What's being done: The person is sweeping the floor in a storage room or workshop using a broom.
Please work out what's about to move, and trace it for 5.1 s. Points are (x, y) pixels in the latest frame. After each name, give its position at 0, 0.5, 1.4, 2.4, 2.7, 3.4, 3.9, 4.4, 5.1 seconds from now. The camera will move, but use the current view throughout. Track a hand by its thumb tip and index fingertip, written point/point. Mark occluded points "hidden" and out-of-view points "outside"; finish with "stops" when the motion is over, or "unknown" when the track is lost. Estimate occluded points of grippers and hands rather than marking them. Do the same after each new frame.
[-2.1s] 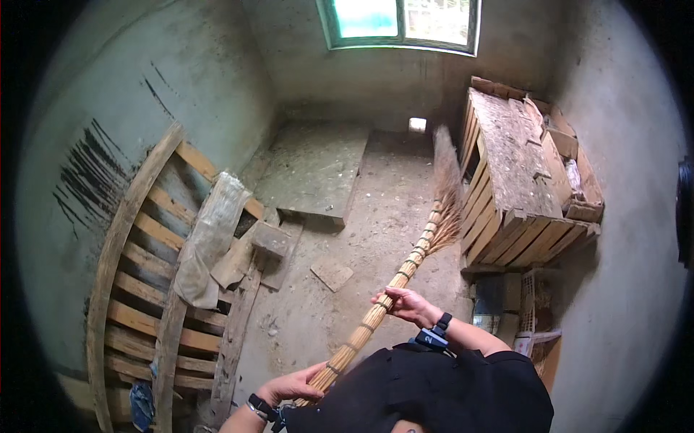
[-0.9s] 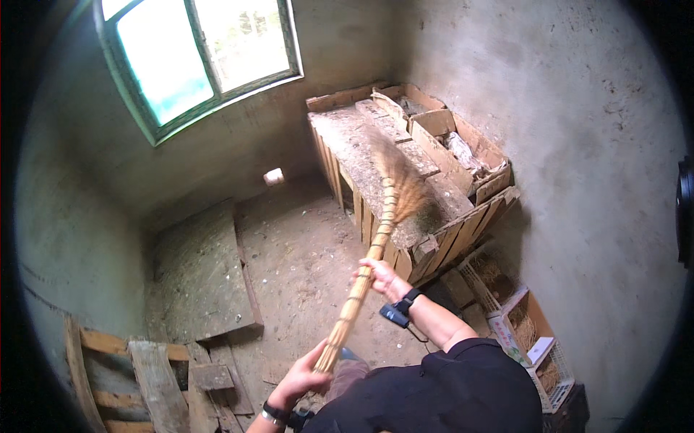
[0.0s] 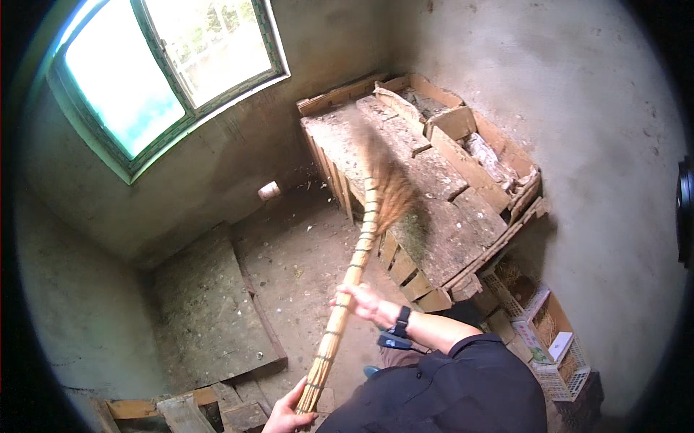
straw broom: (362, 251) (348, 200) (308, 197) (296, 266) (329, 203) (344, 118) (326, 138) (328, 126) (323, 135)
left hand: (318, 412)/(307, 377) (314, 329)/(301, 296) (319, 322)/(301, 298) (304, 421)/(283, 392) (299, 351)/(289, 318) (286, 204)/(286, 192) (270, 220)/(279, 221) (296, 196)/(300, 191) (253, 214)/(256, 196)
right hand: (340, 288)/(340, 289) (331, 226)/(332, 228) (298, 227)/(300, 229) (284, 303)/(286, 304) (311, 227)/(313, 229) (334, 136)/(330, 141) (318, 158)/(318, 161) (325, 137)/(326, 141) (312, 154)/(313, 158)

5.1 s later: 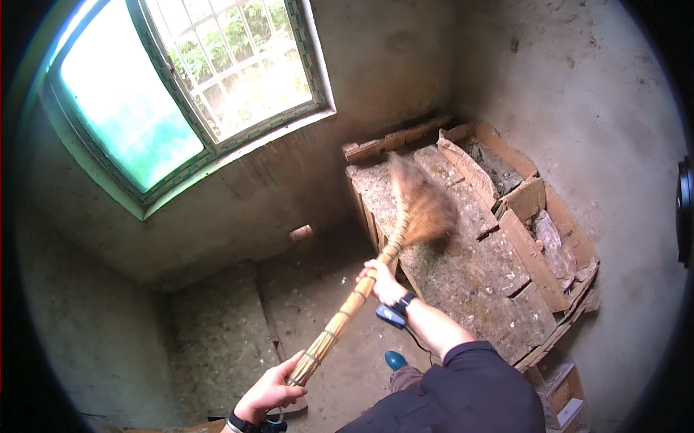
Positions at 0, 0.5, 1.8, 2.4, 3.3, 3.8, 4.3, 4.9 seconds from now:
straw broom: (388, 255) (399, 265) (321, 347) (432, 377) (378, 316) (386, 324) (324, 301) (358, 253)
left hand: (307, 392)/(304, 353) (318, 412)/(315, 384) outside outside (353, 427)/(338, 406) (340, 379)/(338, 367) (282, 340)/(291, 336) (324, 267)/(326, 269)
right hand: (366, 263)/(367, 267) (373, 286)/(371, 290) (304, 365)/(305, 364) (384, 396)/(381, 397) (379, 328)/(373, 334) (389, 309)/(382, 314) (453, 232)/(453, 229) (511, 164)/(511, 162)

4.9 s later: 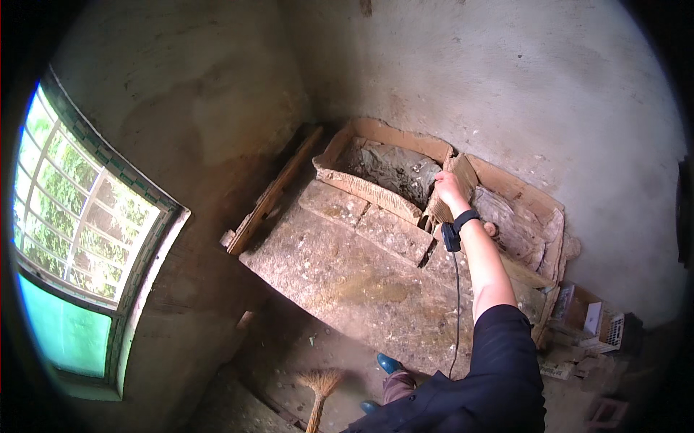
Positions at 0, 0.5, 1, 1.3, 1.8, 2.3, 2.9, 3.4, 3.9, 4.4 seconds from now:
straw broom: (317, 411) (320, 380) (319, 373) (312, 378) (301, 387) (299, 431) outside outside outside outside
dirty gray-green rag: (395, 171) (395, 171) (390, 161) (392, 168) (392, 168) (362, 176) (280, 340) (260, 357) (258, 361) (269, 355)
left hand: outside (293, 423)/(296, 418) (294, 420)/(298, 416) (297, 424)/(301, 420) (298, 432)/(303, 429) outside outside stops
right hand: (435, 181)/(434, 177) (436, 171)/(436, 171) (398, 181)/(398, 180) (401, 189)/(401, 187) (401, 163)/(404, 162) (362, 157)/(366, 155) (246, 361)/(237, 353) (225, 381)/(219, 376) (215, 384)/(209, 377) (227, 380)/(218, 373)

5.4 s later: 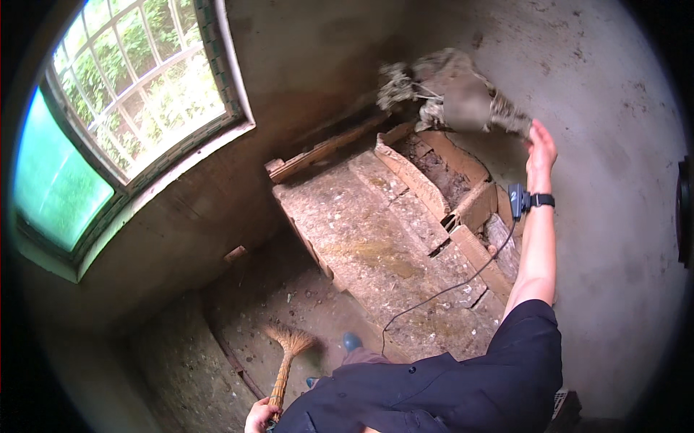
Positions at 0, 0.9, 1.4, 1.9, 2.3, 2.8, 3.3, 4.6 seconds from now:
straw broom: (283, 372) (264, 379) (293, 370) (316, 328) (346, 302) (338, 297) stops
dirty gray-green rag: (453, 93) (454, 186) stops
left hand: (277, 408)/(278, 400) outside/(233, 424) (239, 415)/(250, 403) (256, 363)/(262, 349) (298, 303)/(308, 294) (293, 305)/(301, 299) (302, 339)/(307, 322) (345, 353)/(335, 340)
right hand: (527, 129)/(529, 121) (288, 369)/(293, 372) (304, 358)/(307, 358) (323, 324)/(323, 324) (367, 301)/(365, 302) (338, 302)/(337, 305) (337, 305)/(339, 307) (341, 314)/(345, 309)

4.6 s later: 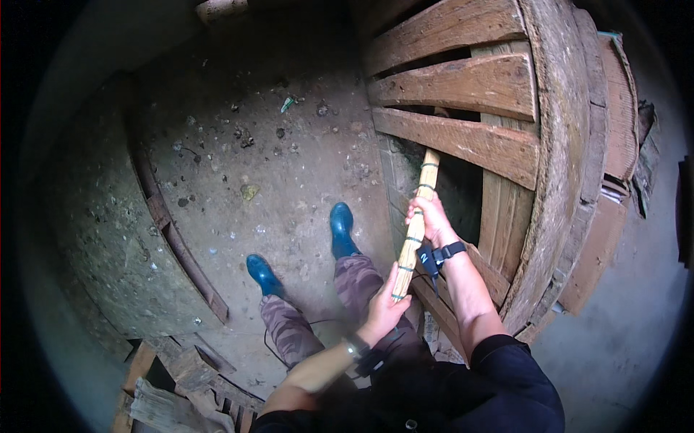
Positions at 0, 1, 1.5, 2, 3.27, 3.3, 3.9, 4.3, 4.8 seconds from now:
straw broom: (428, 179) (444, 221) (334, 287) (365, 331) (428, 147) (427, 151) (426, 177) (434, 237) (445, 212)
left hand: (407, 301)/(393, 266) (368, 319)/(378, 278) outside/(238, 421) outside (224, 156)/(277, 130) (240, 167)/(290, 140) (318, 259)/(347, 218) outside/(317, 429) (426, 323)/(414, 294)
right hand: (411, 206)/(419, 197) (411, 230)/(414, 231) (270, 331)/(272, 333) (286, 376)/(289, 372) (366, 146)/(356, 144) (376, 152)/(365, 150) (383, 190)/(380, 196) (360, 321)/(357, 325) (427, 236)/(431, 230)

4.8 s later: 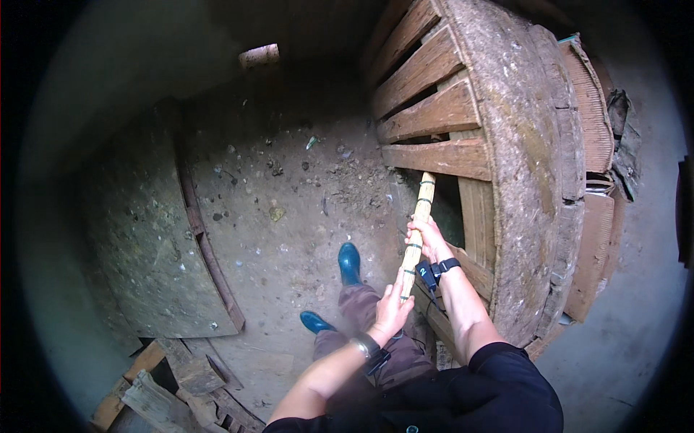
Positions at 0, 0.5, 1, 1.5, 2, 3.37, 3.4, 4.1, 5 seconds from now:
straw broom: (424, 200) (385, 280) (363, 323) (373, 324) (444, 225) (344, 312) (335, 311) (318, 284) (335, 229)
left hand: (412, 299)/(399, 269) (356, 374)/(347, 345) (306, 427)/(297, 398) outside (410, 283)/(412, 252) (294, 423)/(287, 403) (294, 425)/(287, 404) (311, 425)/(297, 405) (332, 353)/(307, 324)
right hand: (412, 223)/(416, 219) (362, 305)/(367, 303) (315, 350)/(319, 347) (308, 392)/(309, 386) (428, 225)/(434, 225) (316, 336)/(317, 336) (310, 334)/(310, 334) (303, 324)/(305, 322) (321, 251)/(327, 250)

